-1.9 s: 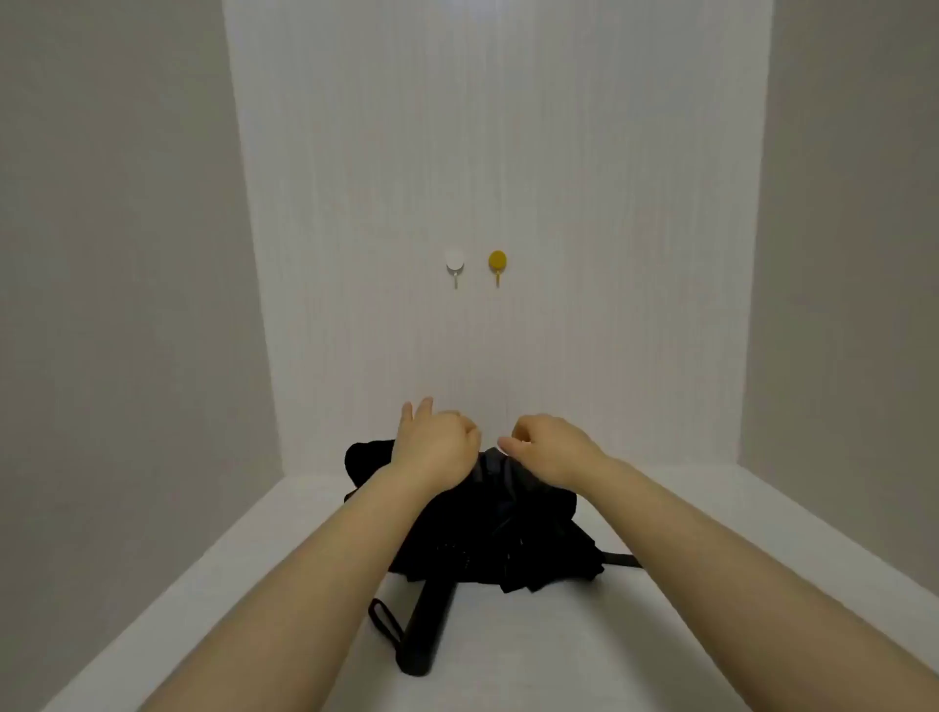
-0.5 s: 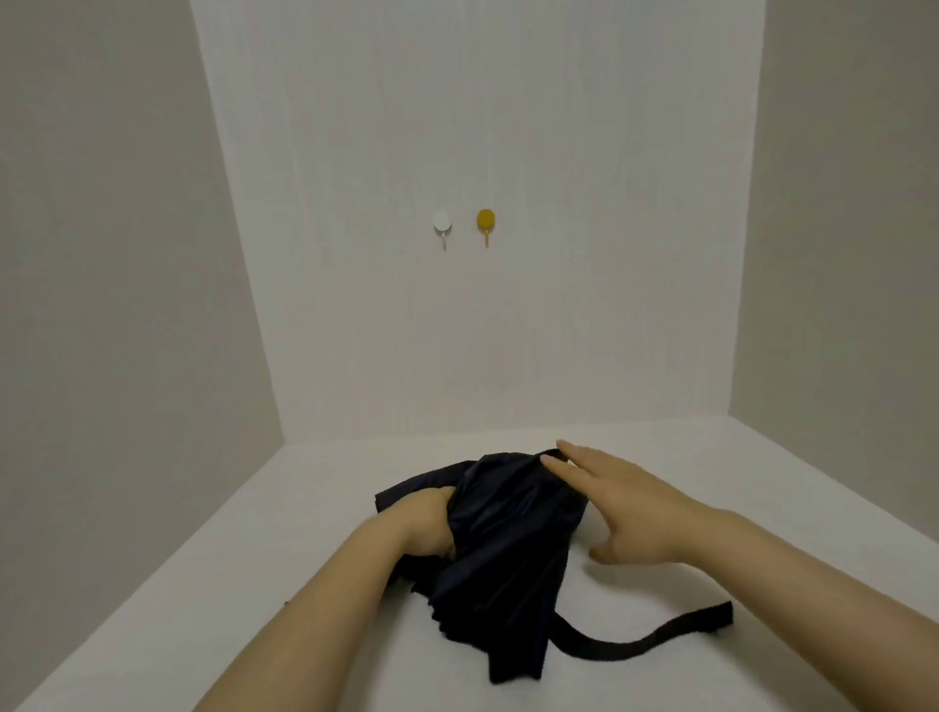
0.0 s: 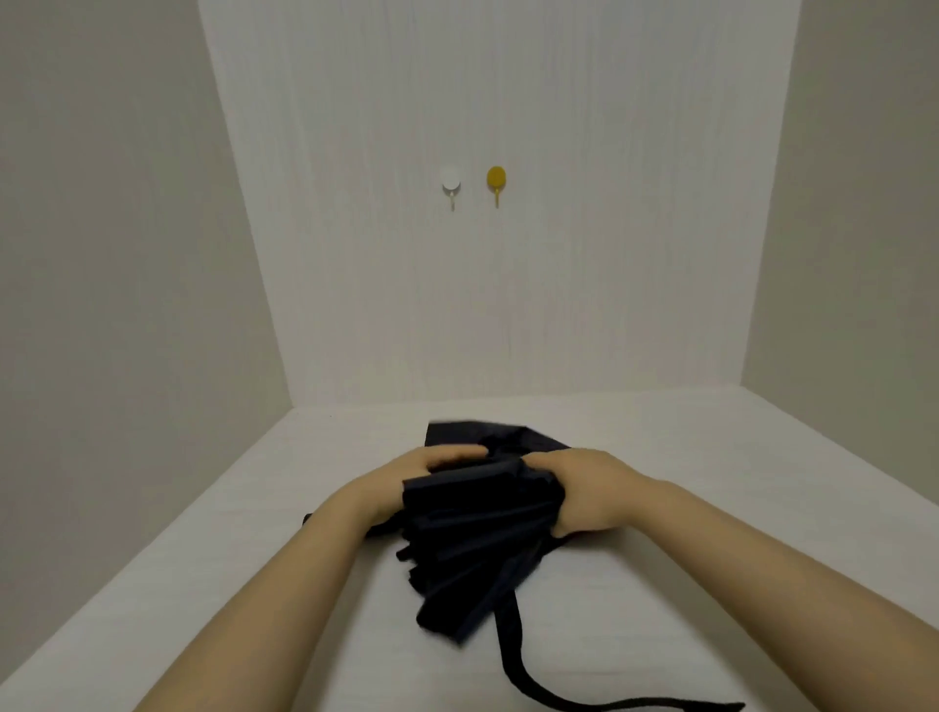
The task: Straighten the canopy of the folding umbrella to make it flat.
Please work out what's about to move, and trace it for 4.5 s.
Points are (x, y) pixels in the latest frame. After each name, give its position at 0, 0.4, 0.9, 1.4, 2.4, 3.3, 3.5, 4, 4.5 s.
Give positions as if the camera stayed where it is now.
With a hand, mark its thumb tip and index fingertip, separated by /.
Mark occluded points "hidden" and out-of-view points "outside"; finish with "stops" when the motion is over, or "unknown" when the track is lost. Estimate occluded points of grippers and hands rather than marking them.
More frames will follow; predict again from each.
dark navy folding umbrella: (484, 514) (504, 511) (532, 506) (516, 493) (513, 444) (515, 432) (514, 430) (520, 434) (520, 434)
left hand: (468, 481)/(490, 455) (481, 488)/(502, 436) (487, 501)/(492, 494) (494, 463)/(486, 461) (471, 462)/(479, 472) (464, 442)/(482, 426) (470, 450)/(489, 428) (472, 455)/(496, 446) (484, 468)/(495, 427)
right hand: (548, 525)/(514, 475) (541, 469)/(540, 469) (548, 479)/(547, 499) (532, 459)/(540, 455) (554, 430)/(556, 419) (553, 412)/(544, 395) (563, 473)/(549, 481) (559, 483)/(566, 452) (591, 473)/(586, 468)

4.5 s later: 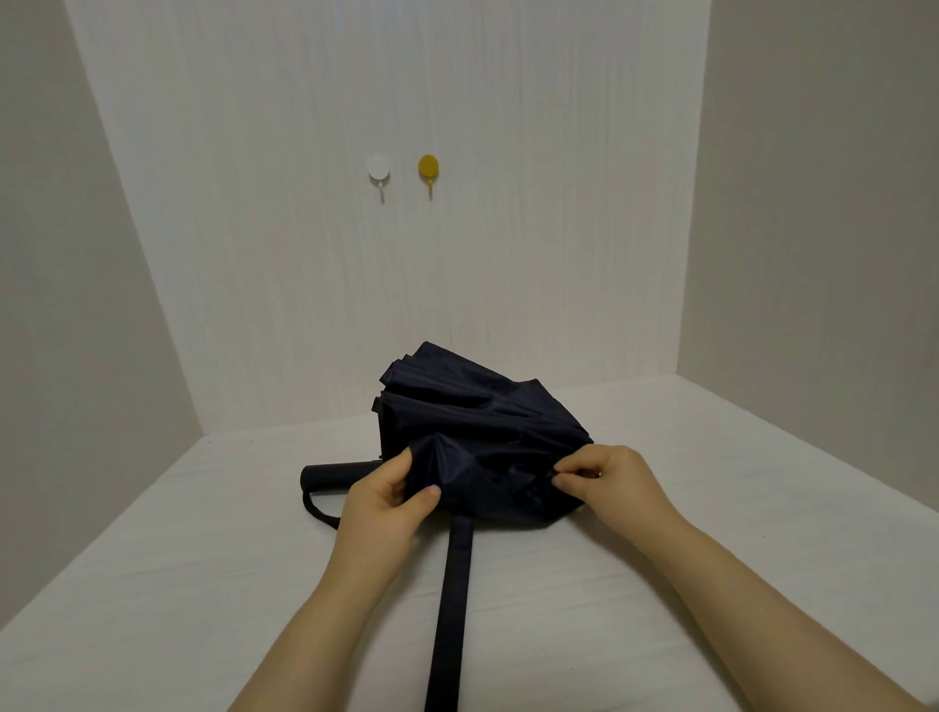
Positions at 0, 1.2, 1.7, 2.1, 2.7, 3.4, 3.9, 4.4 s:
dark navy folding umbrella: (475, 443) (481, 440) (483, 437) (483, 440) (486, 454) (493, 491) stops
left hand: (437, 487)/(448, 439) (441, 500)/(441, 435) (437, 477)/(452, 438) (421, 466)/(433, 455) (423, 547)/(436, 533) (410, 643)/(425, 640) (442, 631)/(433, 644) (399, 509)/(419, 530)
right hand: (553, 478)/(547, 473) (564, 483)/(594, 504) (597, 435)/(597, 442) (590, 451)/(577, 438) (612, 494)/(579, 495) (628, 570)/(605, 580) (595, 534)/(564, 526) (579, 504)/(549, 495)

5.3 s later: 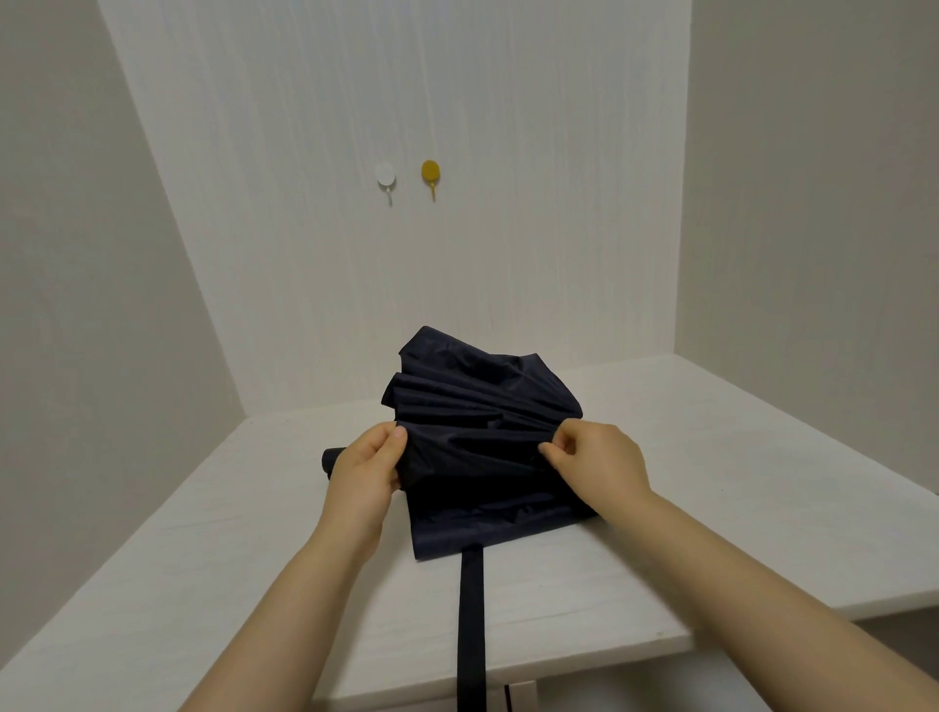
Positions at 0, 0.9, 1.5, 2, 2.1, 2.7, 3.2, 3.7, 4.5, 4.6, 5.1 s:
dark navy folding umbrella: (481, 448) (490, 447) (490, 448) (489, 448) (489, 448) (488, 449) (488, 450) (487, 459) (487, 466) stops
left hand: (400, 428)/(427, 440) (404, 425)/(430, 434) (403, 430)/(429, 438) (403, 433)/(429, 437) (401, 437)/(429, 438) (405, 457)/(425, 465) (407, 465)/(424, 473) (415, 539)/(391, 573) (420, 569)/(380, 525) (421, 573)/(384, 540) (410, 527)/(373, 488)
right hand: (542, 437)/(558, 451) (595, 438)/(585, 449) (595, 450)/(594, 483) (577, 474)/(598, 488) (595, 456)/(610, 469) (590, 471)/(585, 477) (593, 490)/(584, 480) (595, 514)/(596, 529) (599, 534)/(562, 527) (599, 533)/(567, 525) (582, 486)/(568, 495)

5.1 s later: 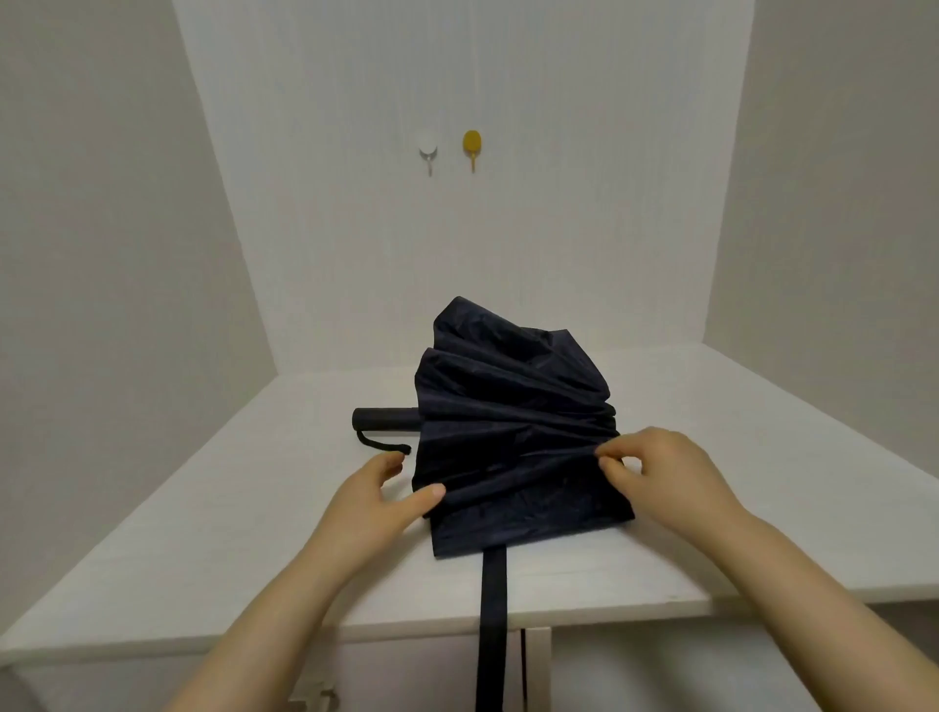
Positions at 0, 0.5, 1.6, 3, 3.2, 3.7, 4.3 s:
left hand: (439, 481)/(404, 444) (442, 489)/(442, 481) (442, 442)/(465, 438) (442, 407)/(463, 405) (451, 406)/(474, 410) (447, 418)/(468, 412) (448, 451)/(475, 459)
right hand: (607, 457)/(591, 465) (630, 500)/(642, 521) (565, 440)/(567, 426) (602, 424)/(611, 418) (613, 421)/(617, 424) (627, 451)/(638, 432) (629, 486)/(625, 497)

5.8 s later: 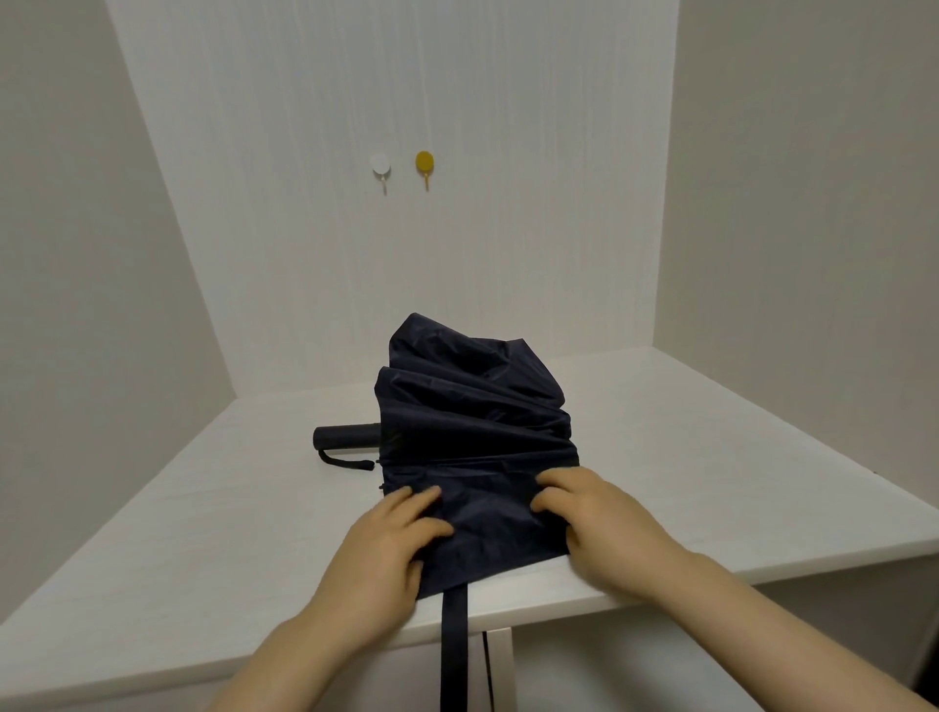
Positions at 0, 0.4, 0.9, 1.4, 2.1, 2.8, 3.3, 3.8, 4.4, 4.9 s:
left hand: (403, 580)/(444, 546) (412, 549)/(462, 520) (415, 554)/(457, 532) (364, 527)/(399, 535) (400, 451)/(418, 459) (396, 460)/(419, 466) (399, 436)/(420, 438) (397, 423)/(404, 460) (393, 470)/(403, 498) (397, 478)/(404, 504)
right hand: (578, 515)/(531, 501) (579, 511)/(550, 498) (554, 434)/(537, 419) (513, 459)/(495, 433) (515, 436)/(513, 425) (550, 435)/(541, 430) (561, 419)/(550, 392) (572, 397)/(562, 394) (583, 470)/(574, 458) (566, 458)/(574, 484)

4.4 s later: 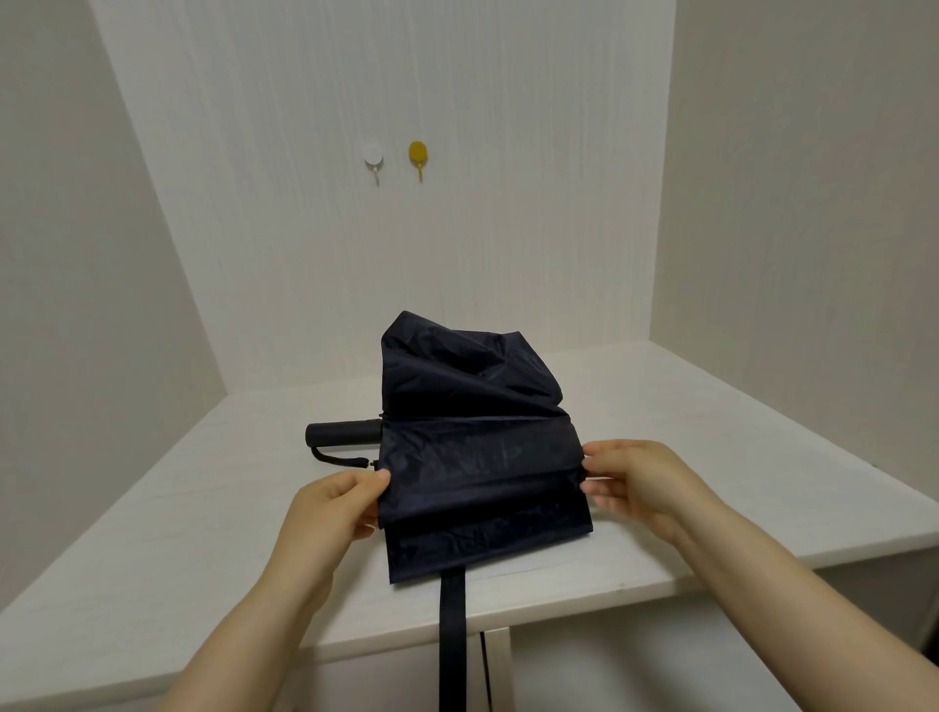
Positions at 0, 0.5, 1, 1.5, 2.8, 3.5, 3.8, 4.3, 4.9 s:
left hand: (387, 468)/(398, 497) (392, 476)/(399, 502) (392, 479)/(392, 513) (400, 508)/(368, 557) (401, 541)/(450, 511) (401, 545)/(453, 513) (400, 551)/(440, 527) (426, 458)/(381, 391) (395, 434)/(388, 482)
right hand: (582, 466)/(572, 454) (564, 454)/(572, 480) (572, 457)/(571, 462) (565, 472)/(586, 499) (573, 507)/(526, 489) (519, 428)/(508, 393) (532, 480)/(517, 473) (529, 485)/(517, 482) (519, 431)/(512, 417)

